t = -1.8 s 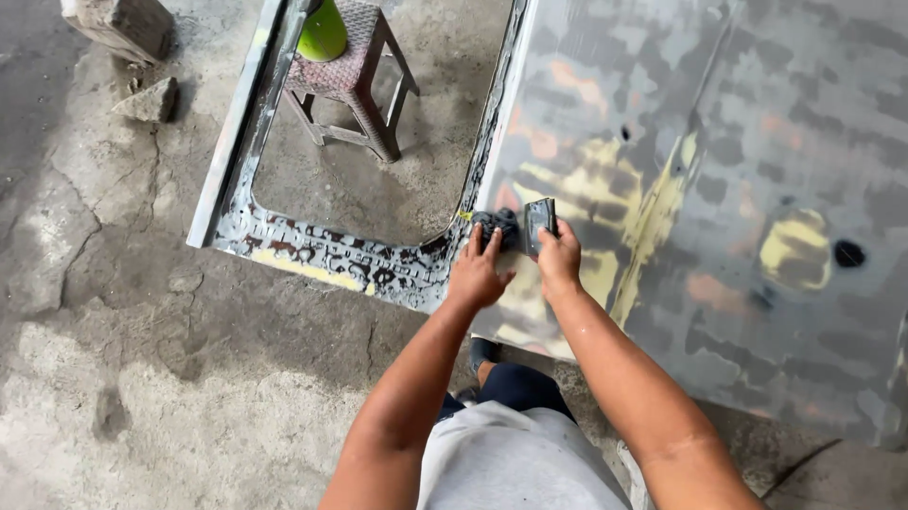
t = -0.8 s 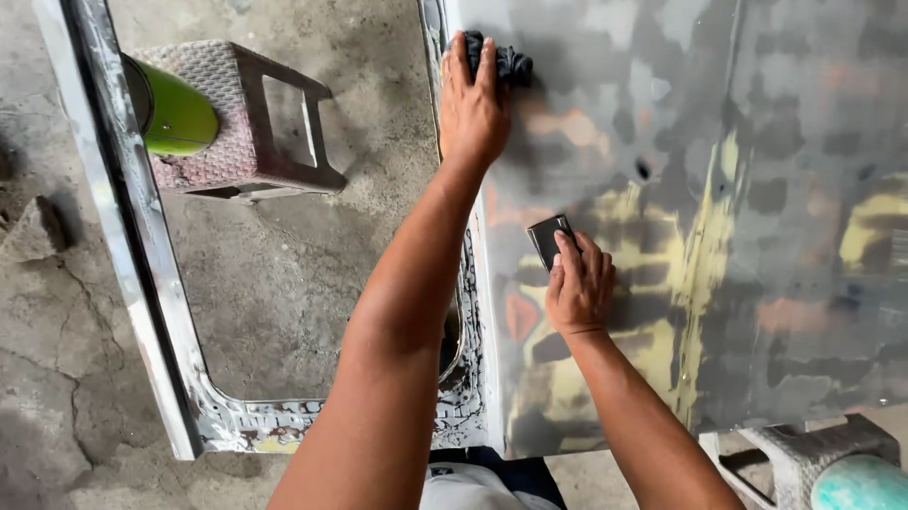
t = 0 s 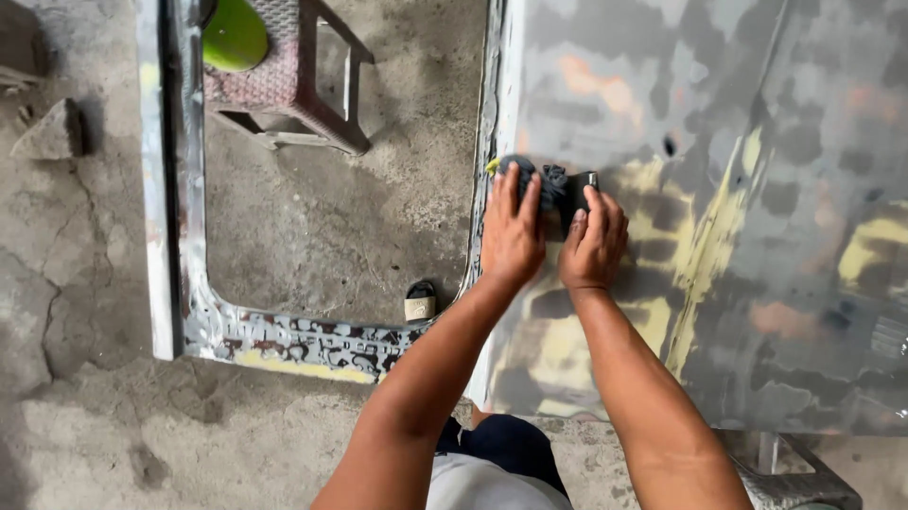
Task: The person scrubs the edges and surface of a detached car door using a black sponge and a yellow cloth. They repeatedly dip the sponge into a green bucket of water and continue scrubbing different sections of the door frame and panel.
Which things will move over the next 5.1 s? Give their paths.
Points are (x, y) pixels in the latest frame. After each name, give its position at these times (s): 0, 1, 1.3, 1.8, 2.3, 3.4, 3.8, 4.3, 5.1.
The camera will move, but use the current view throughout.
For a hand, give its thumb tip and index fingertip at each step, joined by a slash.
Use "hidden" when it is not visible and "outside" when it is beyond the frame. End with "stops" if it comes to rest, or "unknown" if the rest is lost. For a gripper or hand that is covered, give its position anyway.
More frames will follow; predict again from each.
black sanding sponge block: (579, 198) (539, 229) (493, 207) (496, 155) (513, 79) (516, 39) (500, 131) (490, 95) (509, 12)
yellow and dark gray cloth: (528, 183) (556, 273) (543, 253) (574, 128) (604, 106) (607, 106) stops
left hand: (536, 216)/(529, 176) (534, 236)/(540, 234) (488, 204)/(496, 215) (493, 174)/(483, 142) (524, 101)/(511, 66) (530, 55)/(514, 23) (499, 143)/(490, 116) (490, 120)/(489, 87) (515, 35)/(515, 7)
right hand: (581, 211)/(590, 185) (522, 289)/(541, 245) (515, 279)/(528, 243) (537, 150)/(555, 109) (566, 115)/(603, 77) stops

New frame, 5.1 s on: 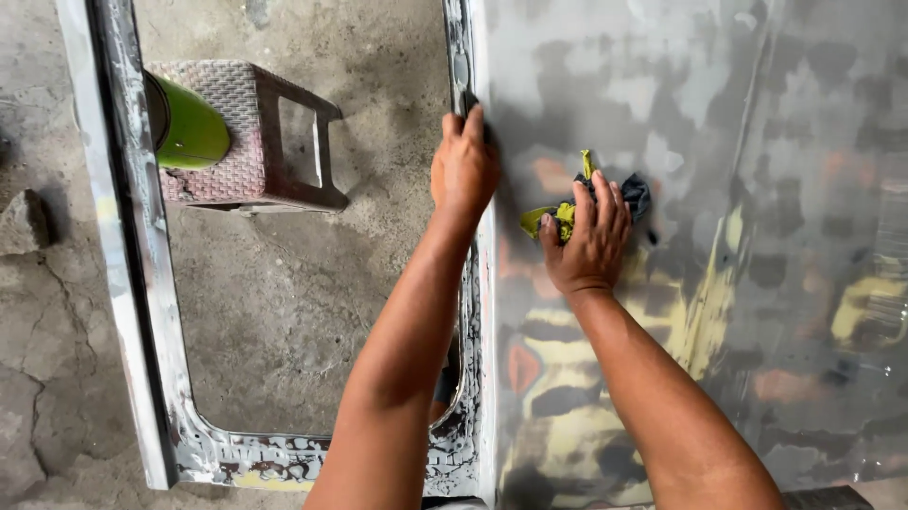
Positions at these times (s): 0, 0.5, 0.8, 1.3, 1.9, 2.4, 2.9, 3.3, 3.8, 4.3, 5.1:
black sanding sponge block: (475, 116) (475, 134) (475, 262) (473, 403) (393, 496) outside outside outside outside (35, 233) (89, 14)
yellow and dark gray cloth: (587, 204) (587, 210) (583, 206) (523, 335) (490, 431) outside (95, 410) (205, 324) (77, 284) (119, 281) (109, 104)
left hand: (484, 138)/(480, 110) (482, 153)/(478, 122) (484, 286)/(477, 254) (475, 427)/(479, 398) outside/(394, 486) outside outside/(16, 501) outside outside (18, 234)/(47, 220) (69, 11)/(102, 8)
right hand: (546, 216)/(578, 182) (547, 217)/(579, 182) (542, 216)/(576, 178) (485, 360)/(491, 324) (465, 434)/(468, 414) outside (120, 408)/(86, 393) (225, 350)/(231, 326) (94, 289)/(112, 269) (88, 281)/(132, 276) (68, 82)/(113, 79)

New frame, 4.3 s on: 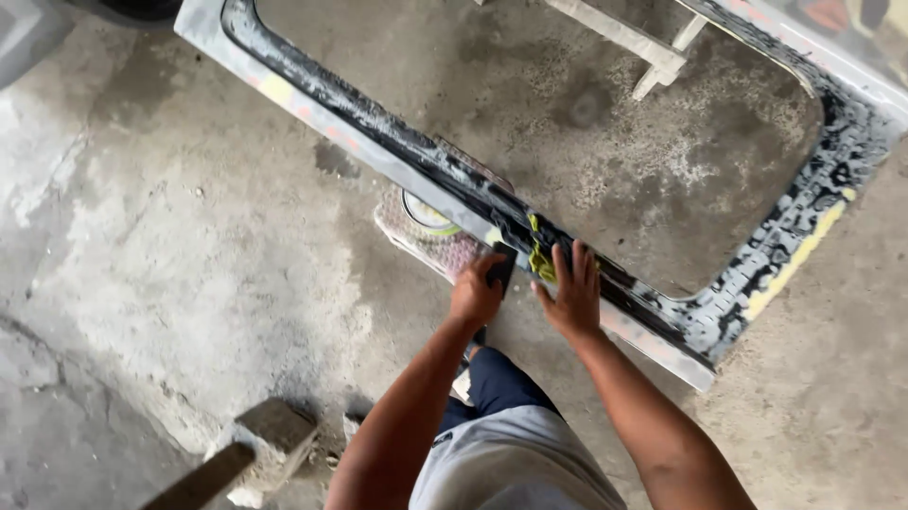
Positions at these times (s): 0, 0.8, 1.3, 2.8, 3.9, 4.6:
black sanding sponge block: (499, 266) (385, 150) (198, 53) (274, 68) (243, 49) (281, 77)
yellow and dark gray cloth: (553, 258) (442, 178) (254, 54) (401, 135) (349, 93) (348, 92)
left hand: (492, 278)/(497, 252) (376, 160)/(387, 140) (191, 67)/(167, 26) (263, 86)/(261, 82) (251, 71)/(249, 63) (273, 95)/(273, 93)
right hand: (536, 283)/(558, 244) (410, 195)/(428, 166) (236, 83)/(234, 46) (379, 136)/(403, 123) (332, 111)/(344, 78) (332, 108)/(344, 77)

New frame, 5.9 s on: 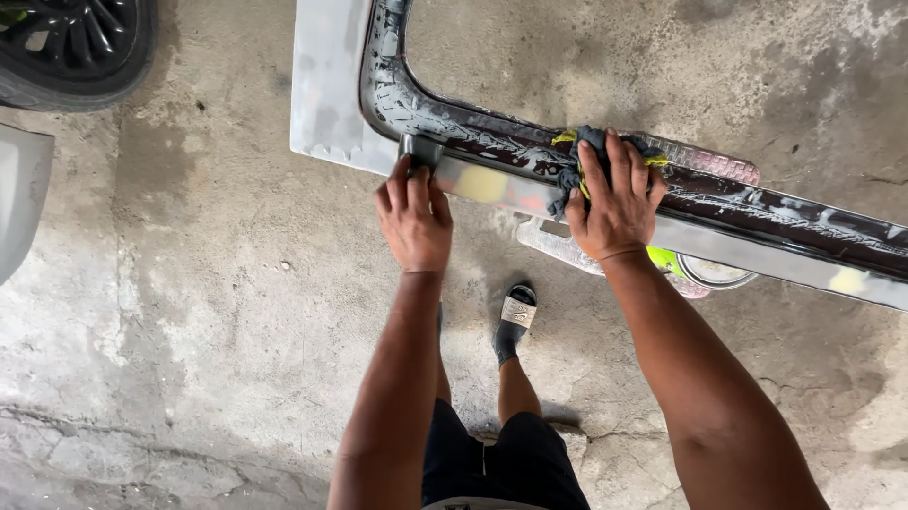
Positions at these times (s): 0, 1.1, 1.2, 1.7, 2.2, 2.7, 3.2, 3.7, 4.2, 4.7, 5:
black sanding sponge block: (418, 156) (505, 179) (425, 157) (451, 161) (507, 183) (441, 154) (448, 161) (519, 193) (486, 176) (444, 153) (445, 146)
yellow and dark gray cloth: (602, 166) (594, 170) (585, 170) (560, 167) (556, 164) (576, 157) (577, 164) stops
left hand: (435, 180)/(432, 178) (490, 208)/(500, 191) (448, 183)/(450, 165) (461, 188)/(459, 180) (494, 206)/(497, 192) (462, 185)/(465, 167) (460, 190)/(463, 166) (505, 213)/(515, 187) (476, 198)/(490, 184) (460, 176)/(464, 145) (455, 178)/(468, 149)
right hand: (575, 191)/(584, 143) (569, 198)/(572, 157) (560, 203)/(568, 163) (529, 201)/(536, 152) (528, 203)/(535, 151) (565, 182)/(566, 134) (556, 199)/(558, 148) stops

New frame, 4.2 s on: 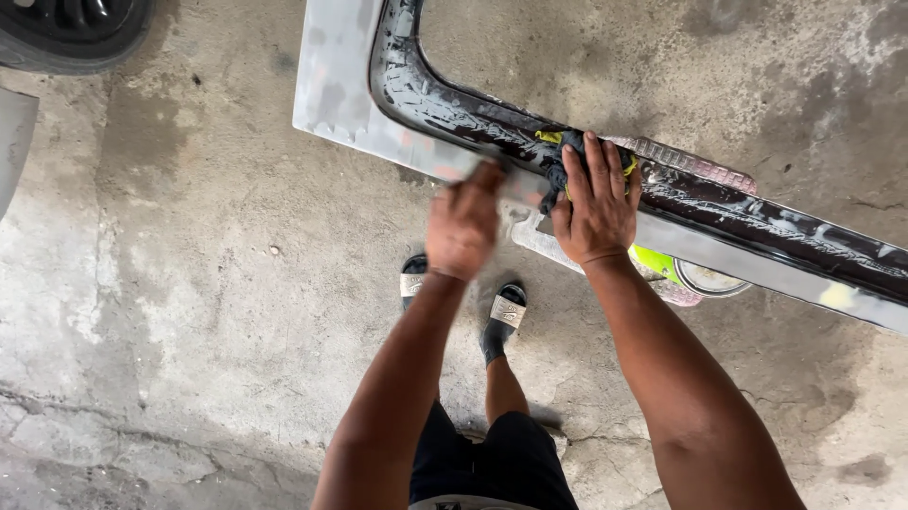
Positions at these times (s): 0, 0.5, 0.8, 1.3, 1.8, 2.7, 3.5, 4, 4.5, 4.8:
black sanding sponge block: (491, 170) (452, 144) (452, 136) (463, 145) (549, 182) (569, 193) (434, 150) (462, 161) (355, 128) (362, 132)
yellow and dark gray cloth: (582, 164) (584, 166) (583, 164) (585, 168) (600, 171) (650, 184) (654, 181) (597, 174) (426, 134) (487, 160)
left hand: (480, 191)/(495, 179) (465, 168)/(472, 136) (460, 169)/(475, 141) (477, 173)/(480, 151) (555, 206)/(551, 179) (556, 217)/(577, 185) (444, 177)/(445, 144) (468, 188)/(475, 157) (369, 152)/(356, 125) (384, 158)/(369, 129)
right hand: (567, 198)/(572, 145) (565, 199)/(571, 148) (565, 200)/(571, 148) (566, 199)/(572, 149) (584, 204)/(589, 156) (626, 210)/(646, 161) (629, 205)/(648, 157) (579, 199)/(588, 160) (408, 175)/(391, 130) (498, 191)/(466, 165)

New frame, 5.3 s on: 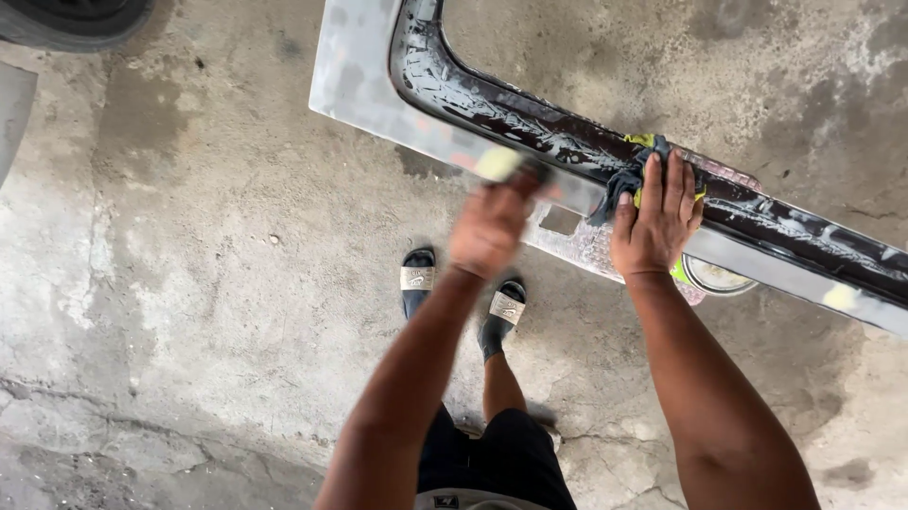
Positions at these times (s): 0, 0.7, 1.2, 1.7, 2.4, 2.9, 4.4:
black sanding sponge block: (529, 177) (506, 170) (561, 195) (558, 182) (462, 145) (525, 179) (384, 126)
yellow and dark gray cloth: (645, 177) (642, 177) (644, 178) (645, 179) (645, 179) (644, 179) (458, 117)
left hand: (504, 204)/(536, 177) (509, 199)/(517, 171) (535, 209)/(541, 177) (534, 209)/(561, 186) (464, 171)/(469, 141) (526, 203)/(530, 170) (381, 144)/(364, 112)
right hand: (623, 196)/(654, 155) (620, 195)/(650, 155) (619, 198)/(649, 157) (619, 197)/(648, 158) (620, 197)/(650, 158) (621, 199)/(651, 159) (453, 158)/(427, 107)

